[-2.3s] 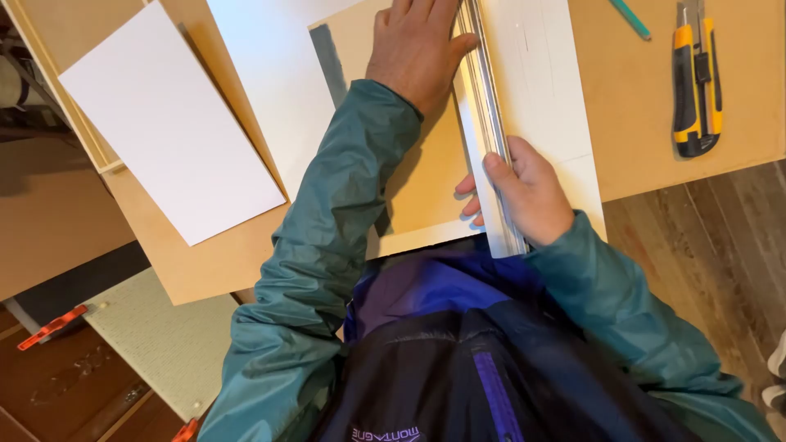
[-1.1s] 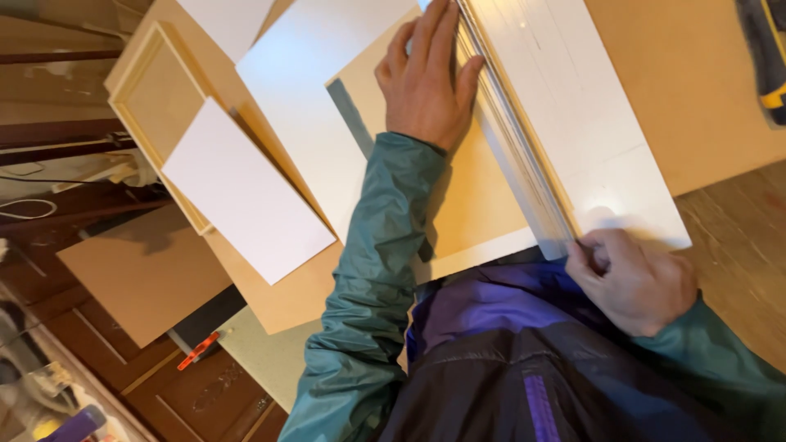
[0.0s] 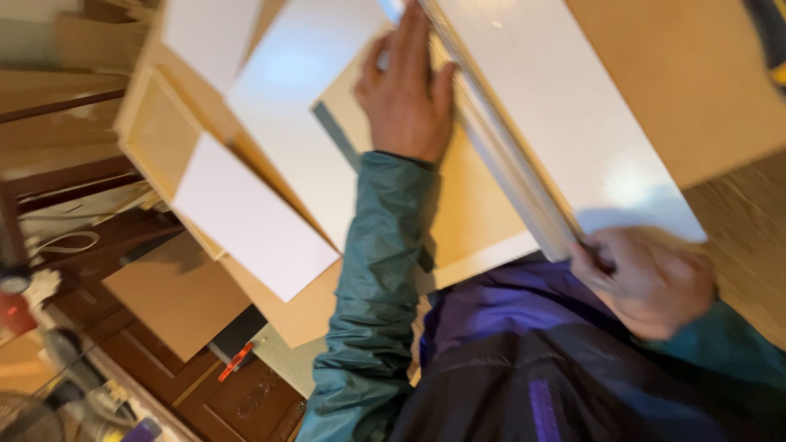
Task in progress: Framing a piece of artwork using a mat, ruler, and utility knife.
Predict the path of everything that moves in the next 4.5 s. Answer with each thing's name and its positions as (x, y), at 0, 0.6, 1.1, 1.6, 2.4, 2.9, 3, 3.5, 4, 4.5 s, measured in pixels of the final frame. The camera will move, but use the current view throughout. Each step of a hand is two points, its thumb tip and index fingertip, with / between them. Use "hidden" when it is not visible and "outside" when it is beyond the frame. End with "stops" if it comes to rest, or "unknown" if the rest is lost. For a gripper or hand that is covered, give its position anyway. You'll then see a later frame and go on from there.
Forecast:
metal ruler: (473, 117) (478, 95) (480, 94) (475, 97) (473, 101) (469, 101) (469, 101) (467, 101) (473, 106) (480, 110)
street painting with a dog and tan back: (440, 157) (448, 145) (447, 144) (444, 146) (443, 143) (443, 142) (443, 142) (441, 142) (441, 145) (414, 134)
left hand: (450, 68)/(420, 12) (457, 59)/(431, 2) (456, 56)/(430, 0) (454, 58)/(431, 2) (457, 61)/(428, 4) (454, 60)/(425, 6) (454, 59)/(426, 2) (454, 58)/(422, 4) (455, 63)/(423, 8) (505, 130)/(449, 44)
right hand: (576, 258)/(597, 250) (583, 251)/(607, 247) (583, 251)/(611, 242) (578, 255)/(608, 254) (575, 250)/(603, 257) (574, 250)/(599, 252) (574, 250)/(600, 252) (572, 250)/(597, 252) (571, 247)/(598, 250) (562, 248)/(591, 247)

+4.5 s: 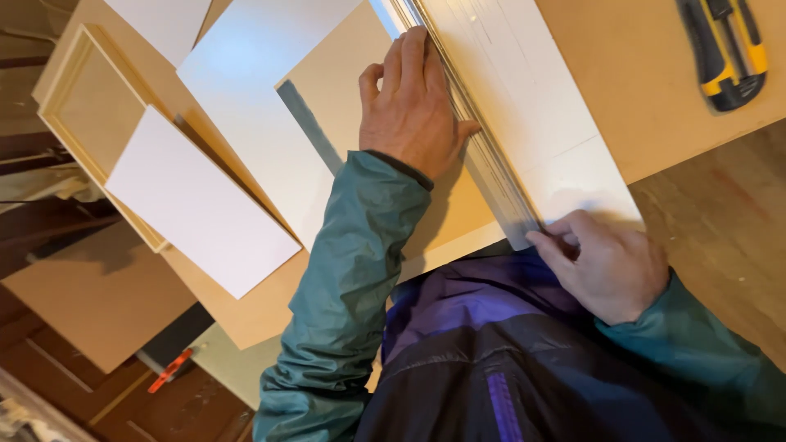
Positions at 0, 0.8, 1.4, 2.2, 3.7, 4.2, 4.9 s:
metal ruler: (457, 104) (435, 130) stops
yellow and black utility knife: (720, 39) (668, 11) (474, 13) (437, 20) (544, 256) (553, 286) (571, 297)
left hand: (479, 125)/(428, 38) (485, 134)/(425, 49) (483, 137)/(427, 55) (480, 131)/(434, 54) (481, 122)/(418, 37) (480, 122)/(413, 29) (478, 120)/(413, 31)
right hand: (534, 237)/(560, 236) (621, 55)/(656, 29) (469, 55)/outside (430, 47)/(425, 13) (554, 269)/(548, 225) (570, 293)/(562, 250) (601, 295)/(611, 242)

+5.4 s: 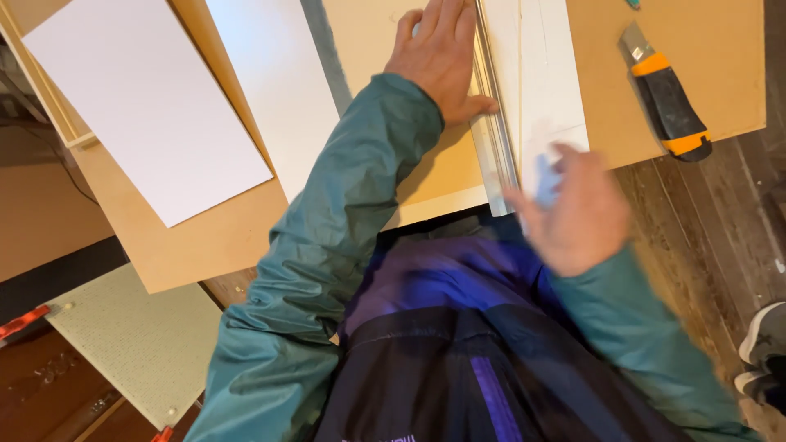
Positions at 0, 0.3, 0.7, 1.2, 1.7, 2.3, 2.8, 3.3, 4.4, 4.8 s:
metal ruler: (485, 71) (481, 72) (524, 49) (477, 32) stops
street painting with a dog and tan back: (405, 80) (405, 80) (405, 80) (409, 90) (334, 109) (416, 140) (423, 143) (305, 121) (393, 93) (393, 93)
thin paper strip: (521, 68) (521, 68) (521, 68) (521, 68) (521, 68) (521, 68) (521, 68) (521, 68) (517, 73) (538, 66)
left hand: (496, 106)/(471, 1) (447, 177)/(409, 89) (393, 213)/(361, 153) (404, 222)/(367, 166) (262, 200)/(265, 189) (326, 180)/(313, 151) (334, 181)/(323, 154) (271, 195)/(247, 174) (422, 271)/(427, 277) (417, 268)/(424, 271)
right hand: (506, 197)/(559, 148) (499, 204)/(547, 160) (576, 158)/(604, 160) (508, 138)/(522, 116) (487, 106)/(538, 16) (531, 117)/(529, 97) (535, 120)/(534, 101) (515, 150)/(546, 133) (516, 172)/(545, 164) (549, 155)/(567, 159)

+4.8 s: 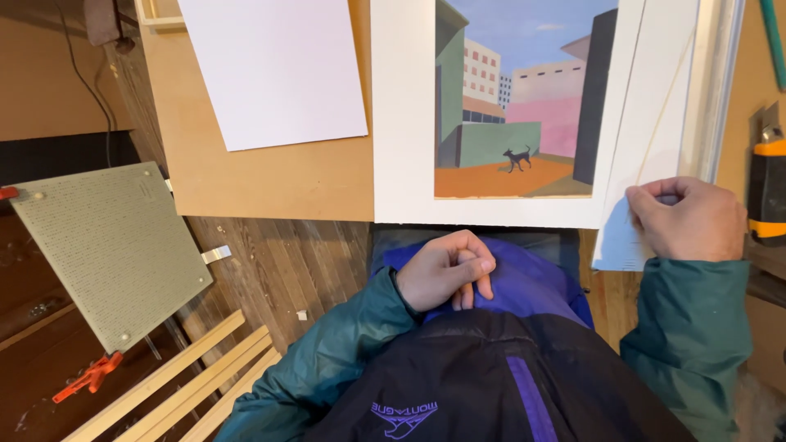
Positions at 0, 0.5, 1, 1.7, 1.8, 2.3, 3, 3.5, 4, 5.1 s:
thin paper strip: (663, 108) (662, 106) (669, 108) (676, 104) (675, 109) (664, 131) (616, 250) (600, 228) (669, 207) (596, 153)
left hand: (486, 263)/(486, 267) (478, 261)/(481, 261) (481, 259)/(483, 258) (486, 261)/(491, 259) (487, 260)/(494, 257) (540, 268)/(543, 257) (602, 227)/(610, 208) (556, 246)/(574, 225) (502, 212)/(511, 192) (455, 239)/(467, 230)
right hand: (633, 193)/(646, 202) (637, 195)/(658, 204) (636, 197)/(659, 208) (635, 193)/(650, 197) (632, 201)/(649, 208) (630, 220)/(647, 222) (608, 281)/(599, 281) (622, 226)/(613, 211) (707, 208)/(686, 210) (627, 130)/(612, 123)

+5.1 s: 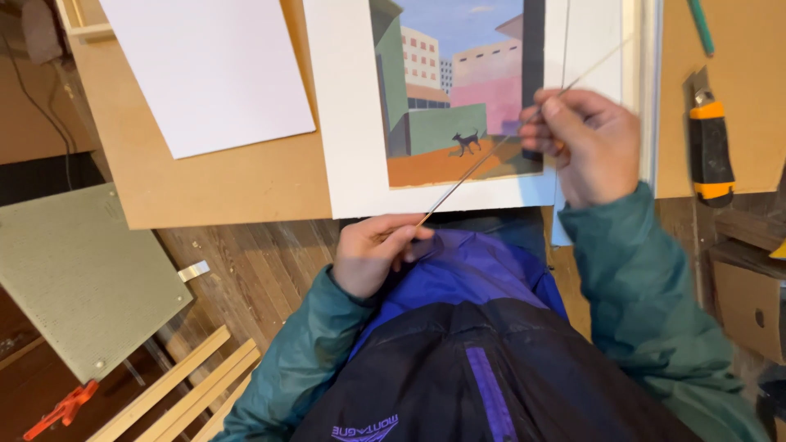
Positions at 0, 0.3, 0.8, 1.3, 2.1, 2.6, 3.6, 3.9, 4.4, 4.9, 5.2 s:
street painting with a dog and tan back: (459, 70) (459, 70) (459, 70) (459, 70) (459, 70) (459, 70) (472, 69) (467, 80) (498, 3) (444, 45) (441, 57)
thin paper strip: (522, 129) (493, 107) (477, 101) (473, 86) (590, 112) (715, 17) stops
left hand: (408, 230)/(421, 218) (407, 195)/(442, 191) (413, 195)/(447, 192) (436, 215)/(456, 205) (430, 216)/(436, 198) (413, 199)/(404, 161) (419, 201)/(405, 162) (422, 202)/(410, 162) (347, 144)/(350, 130) (327, 89)/(316, 61) (326, 100)/(313, 72)
right hand: (555, 103)/(542, 97) (551, 35)/(534, 35) (524, 24)/(508, 29) (502, 31)/(486, 27) (617, 62)/(621, 38) (573, 114)/(578, 97) (558, 126)/(560, 106) (547, 134)/(546, 117) (601, 118)/(616, 66) (584, 142)/(590, 114) (578, 148)/(581, 124)

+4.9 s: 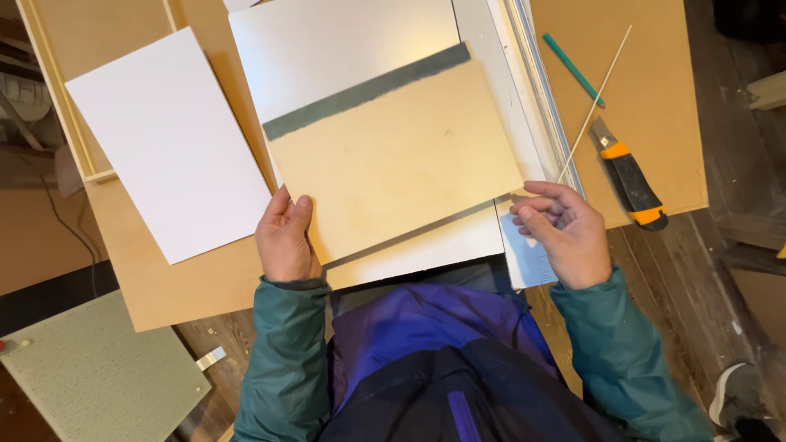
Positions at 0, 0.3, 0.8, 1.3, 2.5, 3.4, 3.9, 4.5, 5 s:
street painting with a dog and tan back: (393, 153) (394, 162) (373, 153) (421, 170) (412, 169) (374, 167) (456, 226) (398, 189) (388, 186)
left hand: (305, 199)/(295, 177) (306, 206)/(294, 185) (340, 274)/(351, 260) (337, 252)/(323, 229) (351, 230)/(348, 208) (320, 238)/(312, 215) (344, 266)/(343, 253) (307, 192)/(299, 184) (275, 191)/(280, 171)
right hand: (525, 211)/(527, 187) (524, 216)/(523, 195) (565, 168)/(504, 161) (478, 183)/(472, 167) (483, 176)/(473, 154) (548, 205)/(581, 184) (581, 159)/(551, 139) (514, 219)/(503, 193) (495, 216)/(491, 197)

